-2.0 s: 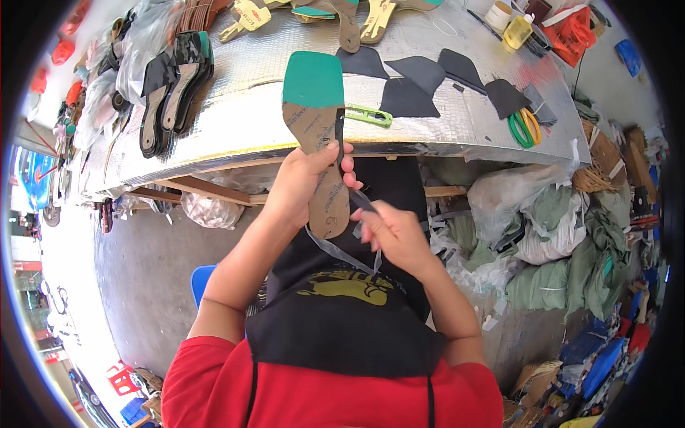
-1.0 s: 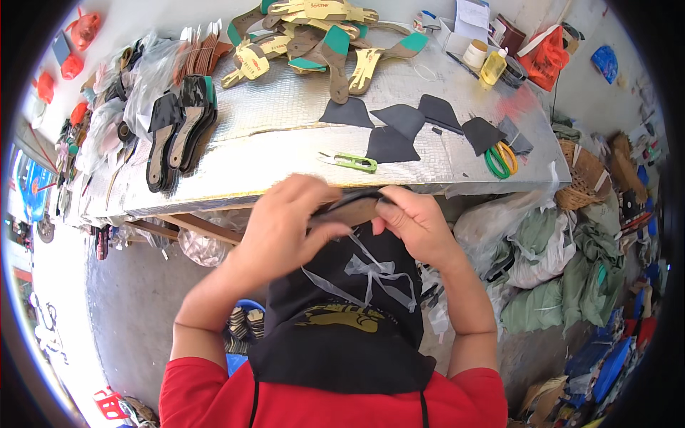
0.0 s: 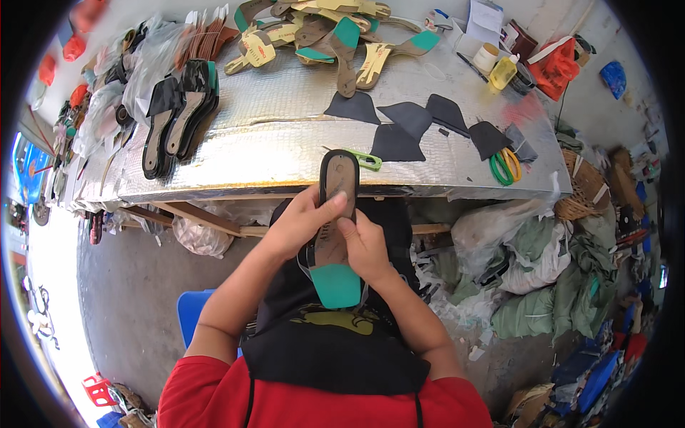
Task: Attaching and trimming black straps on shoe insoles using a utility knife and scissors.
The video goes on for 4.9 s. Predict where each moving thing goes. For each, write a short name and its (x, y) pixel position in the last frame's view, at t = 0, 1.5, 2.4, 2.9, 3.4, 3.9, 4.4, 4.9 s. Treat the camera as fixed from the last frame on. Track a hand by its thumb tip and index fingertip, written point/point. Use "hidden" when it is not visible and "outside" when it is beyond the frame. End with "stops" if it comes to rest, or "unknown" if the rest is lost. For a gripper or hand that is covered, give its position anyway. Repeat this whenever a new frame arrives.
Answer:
brown insole with green toe: (336, 230) (143, 211) (258, 188) (267, 195) (271, 199) (290, 218) (312, 257) (309, 255)
green thread snips: (362, 159) (327, 155) (317, 229) (319, 197) (321, 169) (342, 201) (334, 231) (331, 262)
long black strip: (356, 219) (239, 195) (292, 164) (304, 174) hidden hidden hidden hidden
left hand: (341, 193)/(349, 194) (127, 163)/(135, 157) (214, 159)/(248, 173) (224, 166)/(256, 180) (239, 168)/(275, 196) (292, 197)/(298, 219) (295, 191)/(319, 198) (289, 180)/(322, 205)
right hand: (341, 217)/(337, 215) (326, 164)/(327, 158) (315, 197)/(307, 221) (318, 183)/(306, 201) (320, 168)/(324, 190) (327, 197)/(323, 210) (320, 227)/(326, 235) (318, 265)/(318, 273)

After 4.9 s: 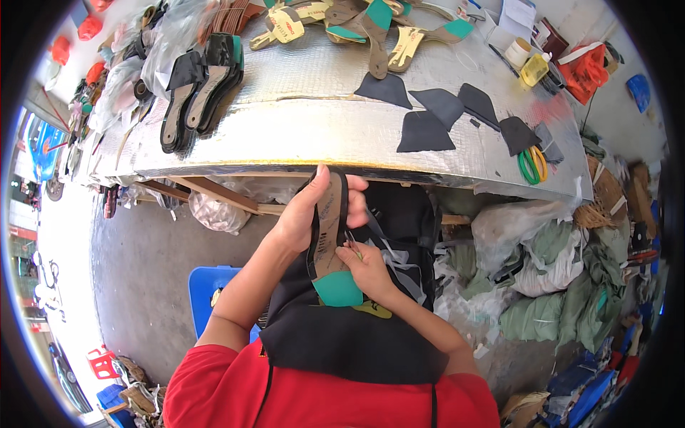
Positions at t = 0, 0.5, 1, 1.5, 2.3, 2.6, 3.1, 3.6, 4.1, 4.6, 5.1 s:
brown insole with green toe: (331, 238) (332, 226) (250, 117) (209, 77) stops
brown insole with green toe: (377, 37) (377, 37) (377, 37) (377, 37) (377, 37) (377, 37) (377, 39) (354, 22) (297, 31) (353, 170) (354, 183)
green thread snips: (353, 247) (365, 214) (409, 195) (412, 211) (417, 232) (443, 210) (446, 213) (435, 204) (381, 129) (403, 177) hidden
long black strip: hidden hidden hidden (324, 198) (311, 172) (399, 176) (427, 193) (423, 179) (408, 166) (389, 151) (384, 164)
left hand: (317, 159)/(349, 187) (285, 167)/(296, 145) (228, 146)/(219, 133) (251, 99)/(242, 87) (214, 96)/(223, 101) (385, 176)/(385, 177) (391, 36)/(368, 22) (352, 9)/(351, 8) (289, 7)/(297, 8) (359, 136)/(377, 134) (359, 150)/(372, 150)
right hand: (339, 249)/(338, 257) (348, 225)/(349, 233) (394, 178)/(379, 185) (346, 204)/(346, 201) (404, 246)/(403, 240) (417, 222)/(417, 188) (425, 207)/(415, 207) (420, 190)/(409, 190) (383, 135)/(386, 130) (391, 165)/(388, 153) (389, 179)/(385, 172)

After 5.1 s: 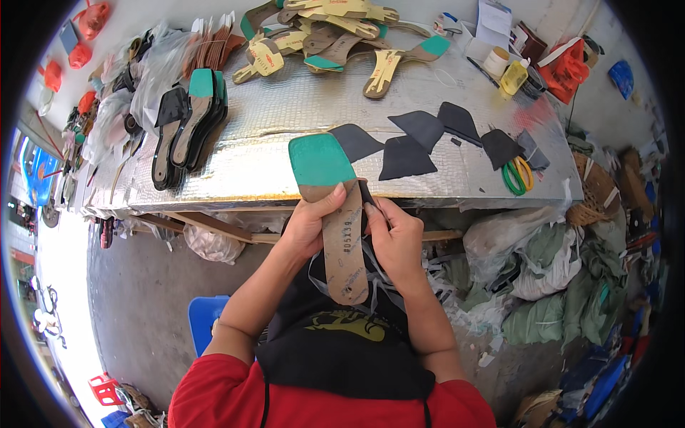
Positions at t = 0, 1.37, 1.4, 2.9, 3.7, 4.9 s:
brown insole with green toe: (337, 216) (339, 219) (337, 219) (292, 194) (327, 239) (294, 224)
green thread snips: hidden hidden hidden (376, 241) hidden (354, 245)
long black strip: (366, 195) (367, 215) (365, 216) (375, 188) (398, 242) (331, 235)
left hand: (339, 184)/(354, 181) (359, 224)/(361, 236) (361, 227)/(363, 241) (280, 180)/(306, 169) (342, 210)/(343, 212) (276, 188)/(307, 196)
right hand: (372, 209)/(367, 202) (373, 210)/(366, 205) (366, 205)/(357, 203) (374, 208)/(362, 216) (342, 233)/(353, 229) (341, 244)/(338, 246)

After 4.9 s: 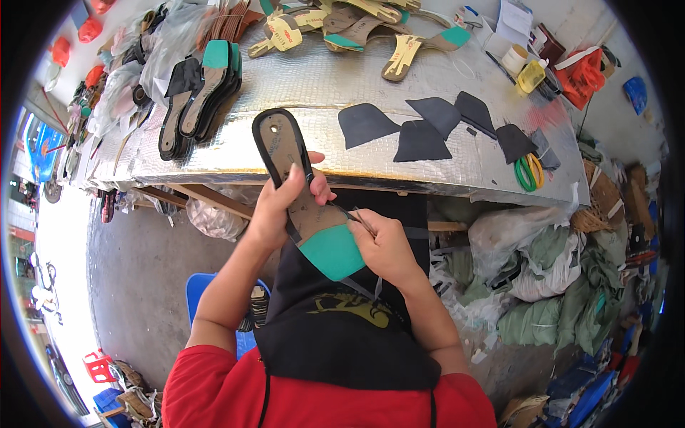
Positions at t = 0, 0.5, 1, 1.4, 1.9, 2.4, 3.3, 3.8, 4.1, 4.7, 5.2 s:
brown insole with green toe: (306, 198) (237, 226) (247, 239) (252, 240) (276, 230) (325, 250) (315, 242) (348, 216) (348, 184) (248, 94) (202, 83)
green thread snips: (365, 225) (370, 189) (304, 274) (309, 269) (339, 237) (371, 202) (349, 238) (429, 177) (426, 186) (419, 202) (391, 218)
long black strip: (345, 212) (313, 219) (338, 224) (343, 219) (395, 241) (395, 241) (395, 241) (395, 241) (395, 241) (395, 241) (334, 218)
left hand: (290, 160)/(321, 171) (217, 182)/(238, 207) (214, 212)/(247, 225) (223, 212)/(251, 226) (268, 207)/(291, 234) (344, 239)/(339, 234) (311, 166)/(330, 197) (310, 166)/(375, 204) (336, 176)/(369, 183) (261, 138)/(249, 131) (222, 91)/(199, 81)
right hand: (352, 223)/(348, 225) (361, 186)/(352, 178) (297, 221)/(286, 231) (299, 211)/(290, 229) (310, 228)/(317, 242) (351, 202)/(342, 210) (332, 239)/(332, 239) (412, 173)/(411, 152) (381, 195)/(398, 161) (431, 167)/(399, 172) (377, 218)/(373, 219)

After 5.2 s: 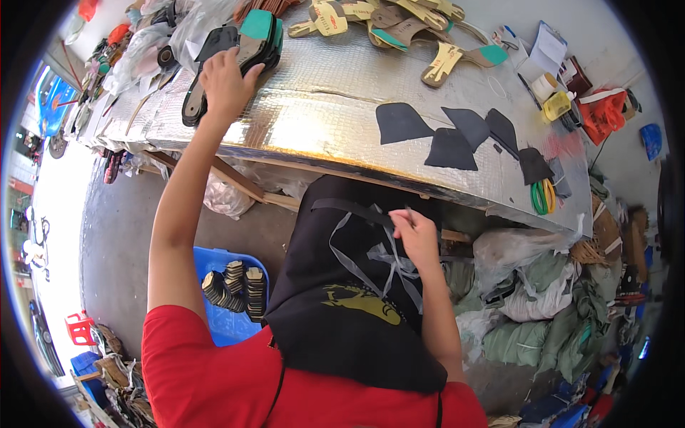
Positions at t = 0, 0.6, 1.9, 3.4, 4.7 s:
brown insole with green toe: (474, 57) (474, 57) (418, 178) (408, 208) (406, 210)
green thread snips: (410, 219) hidden hidden hidden (438, 209)
long black strip: (359, 211) (405, 225) (496, 169) (436, 199) (430, 254)
left hand: (259, 64)/(237, 50) (377, 101)/(373, 96) (419, 169)/(429, 147) (416, 194)/(419, 183) (410, 227)/(414, 232)
right hand: (397, 217)/(392, 217) (338, 208)/(343, 204) (469, 193)/(467, 184) (418, 222)/(403, 221) (414, 200)/(408, 207)

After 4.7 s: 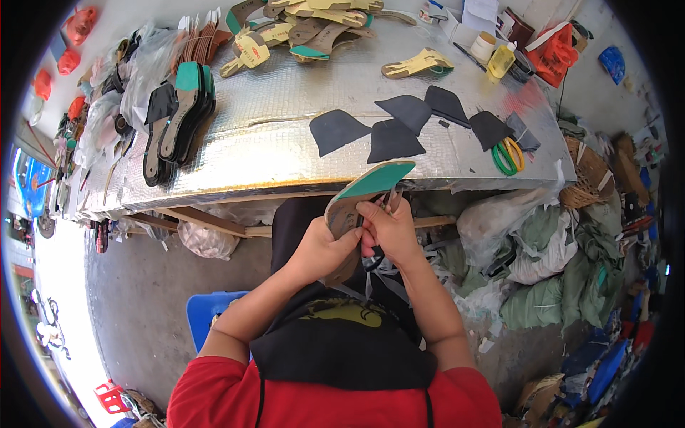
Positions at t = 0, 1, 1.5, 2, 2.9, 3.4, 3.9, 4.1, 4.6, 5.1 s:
brown insole with green toe: (351, 214) (291, 145) (313, 206) (311, 235) (312, 226) (301, 220) (232, 234) (229, 244) (255, 255) (275, 248)
green thread snips: (387, 203) hidden hidden (346, 243) (347, 231) (348, 225) (315, 254) (299, 268) (319, 248) (337, 229)
long black strip: (377, 251) (379, 252) (363, 189) (351, 220) (336, 213) (326, 218) (300, 222) (297, 222) (321, 221) (336, 215)
left hand: (363, 229)/(369, 233) (303, 142)/(320, 148) (337, 211)/(326, 188) (334, 202)/(336, 207) (305, 170)/(326, 184) (288, 172)/(308, 181) (205, 190)/(228, 203) (192, 209)/(217, 216) (218, 226)/(242, 232) (245, 216)/(280, 225)
right hand: (360, 202)/(358, 210) (304, 255)/(312, 250) (370, 205)/(362, 202) (350, 235)/(353, 221) (344, 232)/(334, 233) (331, 228)/(322, 226) (346, 201)/(335, 198) (292, 240)/(281, 253) (291, 238)/(279, 241) (328, 216)/(319, 231)

